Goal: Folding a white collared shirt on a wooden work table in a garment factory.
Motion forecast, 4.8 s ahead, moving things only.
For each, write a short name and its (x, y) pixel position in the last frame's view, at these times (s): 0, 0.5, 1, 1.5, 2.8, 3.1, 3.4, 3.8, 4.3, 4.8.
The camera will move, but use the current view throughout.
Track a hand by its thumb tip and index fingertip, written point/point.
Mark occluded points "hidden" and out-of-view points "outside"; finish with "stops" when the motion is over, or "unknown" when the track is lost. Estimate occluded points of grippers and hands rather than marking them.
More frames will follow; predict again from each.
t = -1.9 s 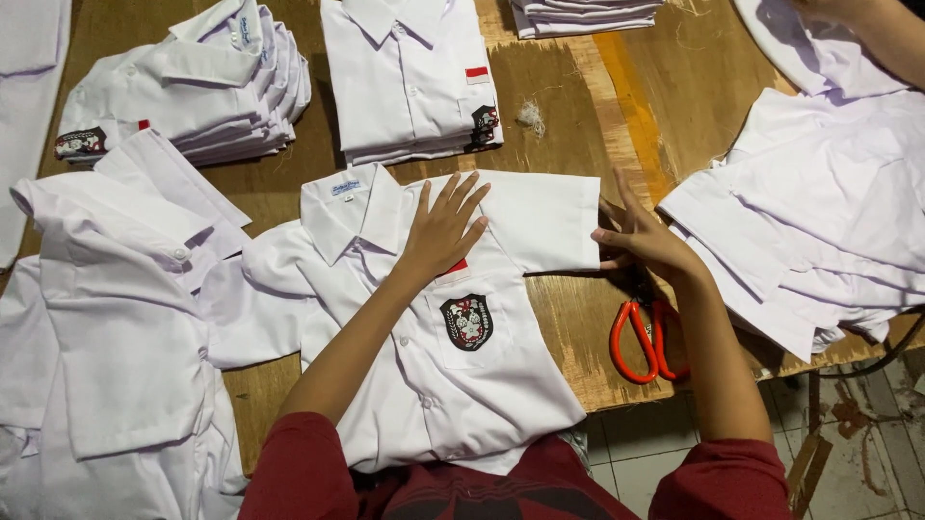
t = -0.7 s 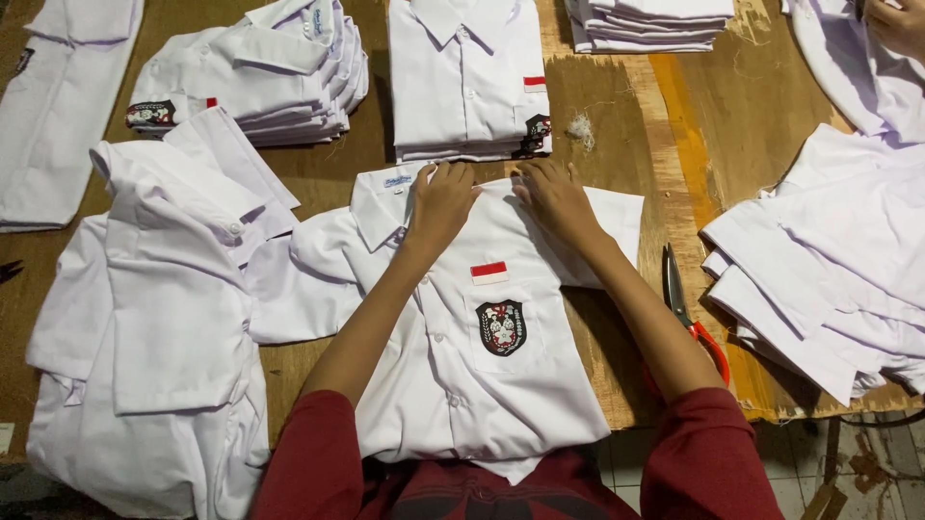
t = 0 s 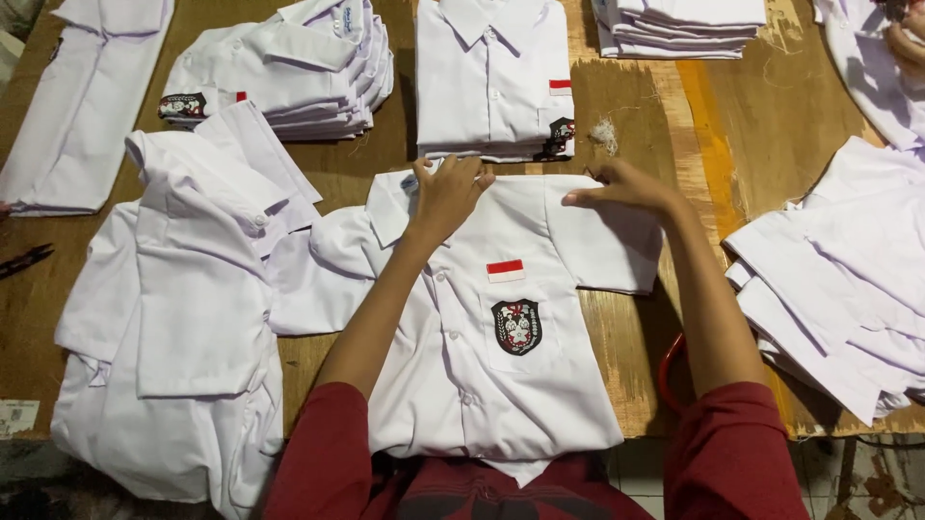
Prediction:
white collared short-sleeved shirt: (470, 321) (470, 318) (470, 318) (470, 318) (468, 315) (465, 320) (468, 323) (481, 318) (528, 317) (516, 316)
left hand: (494, 174)/(478, 177) (494, 178)/(476, 174) (571, 222)/(586, 194) (556, 207)/(571, 189) (480, 212)/(498, 185) (385, 197)/(397, 173) (398, 195)/(375, 191) (437, 179)/(424, 186) (431, 186)/(426, 187) (368, 206)/(354, 218)
right hand: (576, 202)/(595, 199) (637, 179)/(650, 166) (637, 236)/(680, 208) (637, 246)/(664, 220) (582, 227)/(602, 196) (516, 232)/(516, 195) (500, 191)/(517, 169) (570, 195)/(587, 196) (635, 220)/(635, 187) (456, 225)/(452, 192)

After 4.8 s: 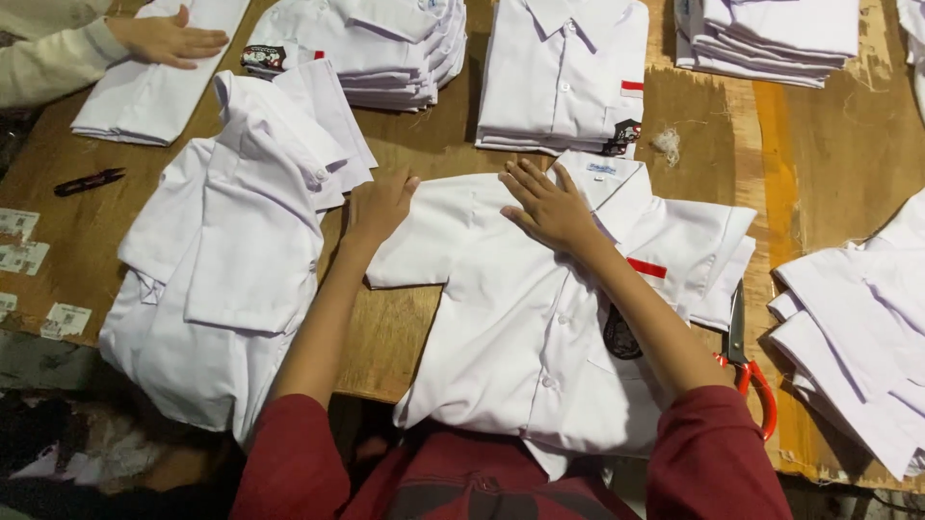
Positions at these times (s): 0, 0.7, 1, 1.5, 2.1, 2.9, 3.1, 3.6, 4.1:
white collared short-sleeved shirt: (546, 311) (559, 311) (551, 274) (542, 277) (539, 291) (539, 282) (533, 283) (539, 282) (545, 285)
left hand: (420, 179)/(404, 189) (529, 188)/(519, 177) (497, 126)/(478, 123) (577, 229)/(596, 199) (575, 261)/(596, 239) (445, 195)/(460, 176) (481, 216)/(490, 182) (509, 235)/(527, 211) (546, 236)/(553, 222)
right hand: (502, 211)/(503, 178) (650, 212)/(666, 210) (650, 130)/(657, 130) (585, 247)/(598, 211) (603, 319)/(619, 284) (451, 342)/(435, 291) (436, 320)/(419, 285) (535, 339)/(521, 313) (681, 316)/(683, 308)

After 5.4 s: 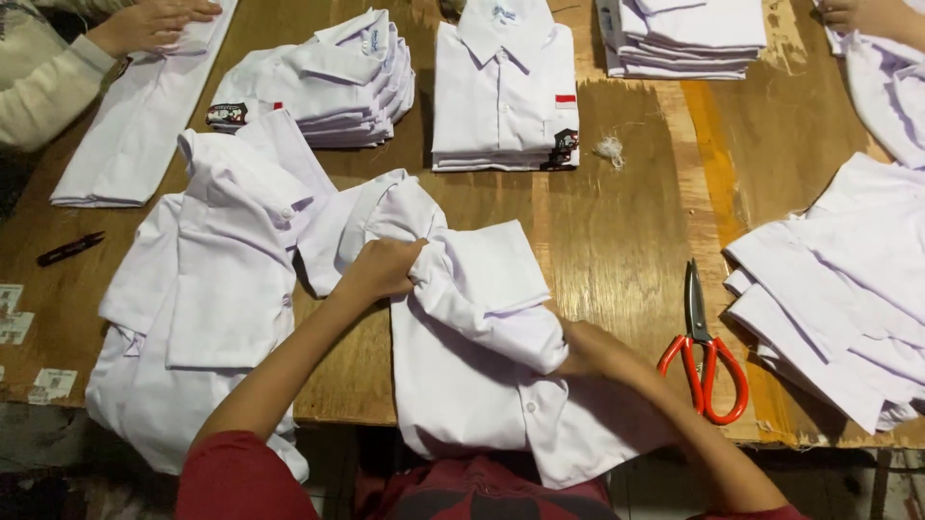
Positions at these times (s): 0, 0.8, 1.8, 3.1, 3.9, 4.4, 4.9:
white collared short-sleeved shirt: (484, 332) (480, 188) (504, 279) (506, 291) (504, 316) (507, 315) (519, 297)
left hand: (408, 277)/(427, 240) (365, 252)/(369, 188) (373, 382)/(384, 346) (370, 271)/(345, 235) (452, 252)/(455, 236) (559, 211)/(530, 201) (554, 168)/(547, 163)
right hand: (532, 379)/(541, 329) (642, 271)/(618, 229) (659, 404)/(627, 385) (672, 299)/(714, 287) (693, 259)/(711, 259) (670, 243)/(695, 235) (693, 224)/(713, 211)

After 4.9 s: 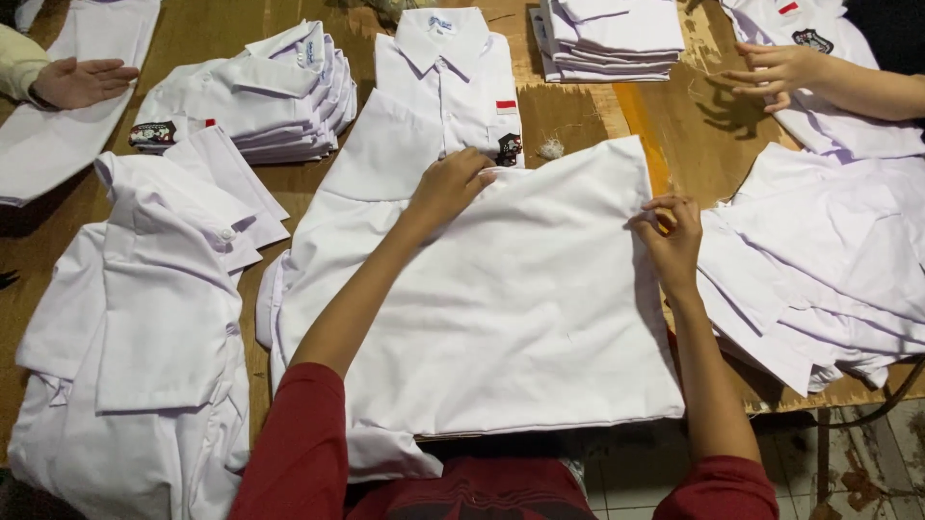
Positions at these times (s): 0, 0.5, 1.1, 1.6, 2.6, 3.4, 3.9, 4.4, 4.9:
white collared short-sleeved shirt: (477, 303) (478, 305) (474, 305) (469, 303) (461, 301) (469, 297) (460, 286) stops
left hand: (499, 175)/(493, 171) (434, 212)/(446, 203) (431, 186)/(419, 182) (468, 231)/(466, 196) (514, 292)/(527, 261) (542, 368)/(565, 335) stops
right hand: (632, 220)/(648, 206) (597, 219)/(589, 204) (549, 236)/(550, 208) (536, 215)/(539, 189) (593, 349)/(591, 318) (595, 368)/(596, 337) (642, 361)/(646, 336) (651, 357)/(657, 341) (652, 344)/(660, 327)

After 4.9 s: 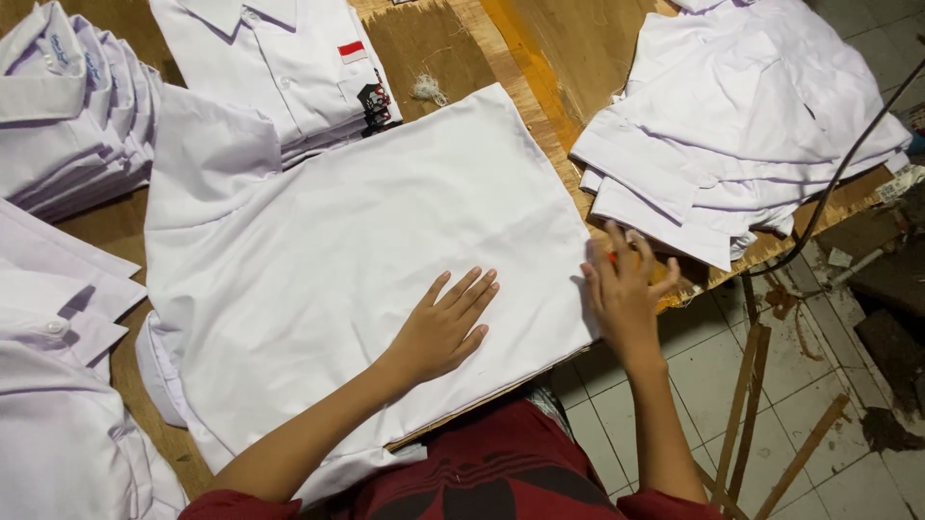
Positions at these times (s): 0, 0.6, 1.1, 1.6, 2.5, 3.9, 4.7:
white collared short-sleeved shirt: (369, 274) (369, 276) (370, 275) (369, 273) (366, 270) (385, 286) (361, 300)
left hand: (485, 328)/(499, 288) (486, 329)/(499, 288) (486, 329)/(499, 289) (485, 328)/(498, 287) (480, 322)/(496, 287) (184, 270)/(160, 254) (153, 321)/(141, 334)
right hand: (584, 267)/(588, 245) (530, 321)/(522, 290) (556, 281)/(555, 245) (597, 270)/(608, 244) (575, 286)/(569, 258) (300, 377)/(291, 362) (197, 394)/(178, 401)

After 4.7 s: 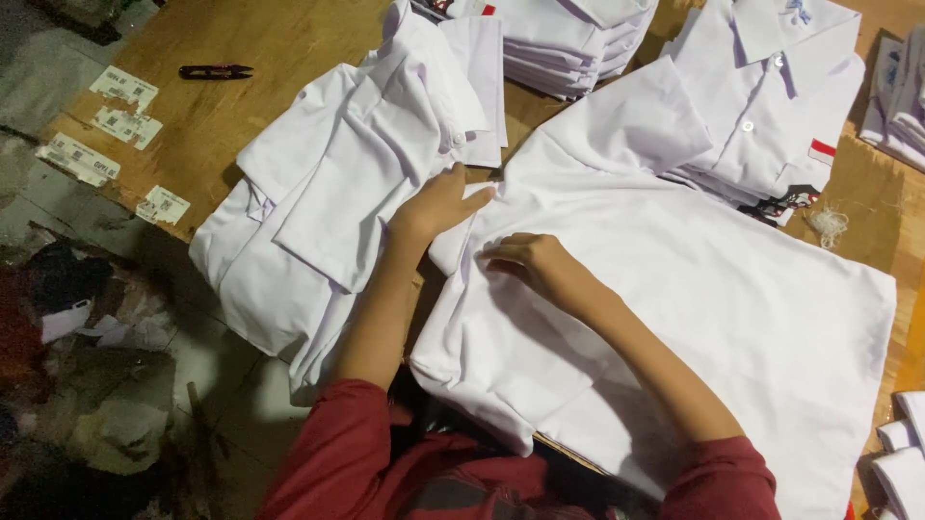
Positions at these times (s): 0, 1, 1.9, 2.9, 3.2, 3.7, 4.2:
left hand: (492, 188)/(462, 183) (493, 175)/(471, 168) (517, 190)/(503, 165) (511, 178)/(502, 178) (524, 176)/(517, 159) (624, 297)/(649, 271) (628, 254)/(655, 242)
right hand: (489, 266)/(476, 258) (412, 303)/(418, 299) (540, 244)/(553, 235) (667, 183)/(663, 169) (855, 278)/(878, 273) (877, 307)/(874, 330) outside

